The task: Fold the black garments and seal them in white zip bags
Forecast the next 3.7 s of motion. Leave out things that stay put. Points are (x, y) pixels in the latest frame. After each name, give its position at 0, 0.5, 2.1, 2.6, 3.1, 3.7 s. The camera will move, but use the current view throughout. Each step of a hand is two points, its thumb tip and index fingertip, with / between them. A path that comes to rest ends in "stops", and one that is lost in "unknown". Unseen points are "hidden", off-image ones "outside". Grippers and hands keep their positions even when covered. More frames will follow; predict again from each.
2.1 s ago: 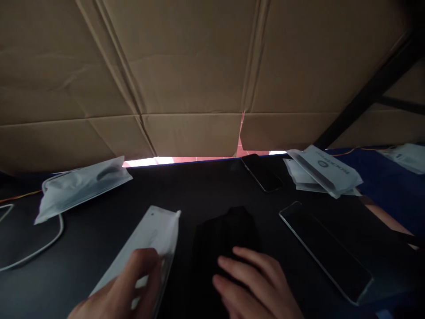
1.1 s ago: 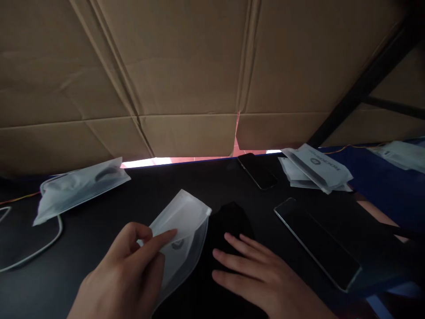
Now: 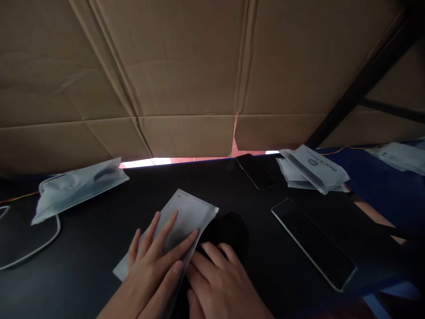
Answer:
white translucent zip bag: (167, 251) (170, 259) (192, 263) (194, 265) (197, 267) (218, 277)
black garment: (222, 241) (219, 239) (194, 263) (196, 265) (198, 267) hidden
left hand: (175, 268)/(193, 237) (195, 307)/(194, 242) (206, 307)/(198, 239) unknown
right hand: (183, 290)/(180, 278) (190, 266)/(181, 237) (192, 287)/(174, 269) unknown

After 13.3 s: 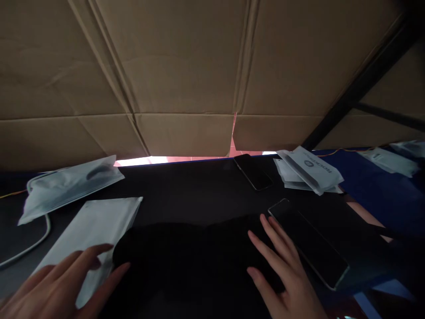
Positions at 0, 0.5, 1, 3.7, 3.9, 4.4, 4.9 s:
white translucent zip bag: (86, 246) (86, 246) (86, 246) hidden (166, 248) (180, 264) (182, 265)
black garment: (196, 266) (212, 263) (226, 260) (221, 260) (205, 263) stops
right hand: (254, 265)/(250, 232) (258, 262)/(252, 234) (263, 260)/(256, 236) (233, 281)/(220, 262) (202, 281)/(193, 274) (187, 296)/(187, 271) (188, 287)/(185, 258)

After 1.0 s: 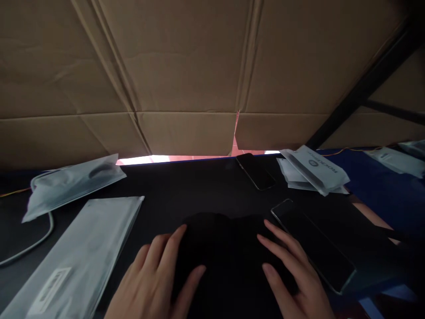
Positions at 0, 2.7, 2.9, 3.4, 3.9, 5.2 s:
white translucent zip bag: (81, 258) hidden (166, 251) (181, 267) (182, 267) (206, 273)
black garment: (227, 261) (222, 261) (206, 264) (208, 263) (208, 262) (207, 274)
right hand: (265, 262)/(258, 237) (234, 283)/(221, 263) (203, 282)/(194, 275) (188, 298)/(187, 272) (188, 288)/(186, 259) (204, 291)/(194, 247)

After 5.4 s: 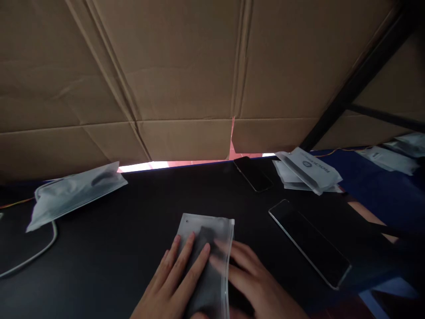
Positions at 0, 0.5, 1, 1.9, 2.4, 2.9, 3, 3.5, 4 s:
white translucent zip bag: (201, 268) (202, 271) (215, 279) (213, 292) (197, 276) (193, 277) (197, 277) (199, 275) (195, 268)
black garment: (203, 273) (204, 276) (212, 286) (210, 299) (193, 285) (192, 286) (194, 286) (197, 285) (197, 275)
left hand: outside/(207, 252) (217, 315)/(212, 251) (216, 227)/(221, 233) (221, 228)/(223, 246) (202, 208)/(199, 226) (194, 205)/(190, 221) (197, 205)/(192, 222) (200, 207)/(195, 224) (200, 238)/(191, 204)
right hand: (226, 304)/(204, 259) (240, 273)/(223, 270) (235, 224)/(230, 225) (226, 235)/(222, 246) unknown

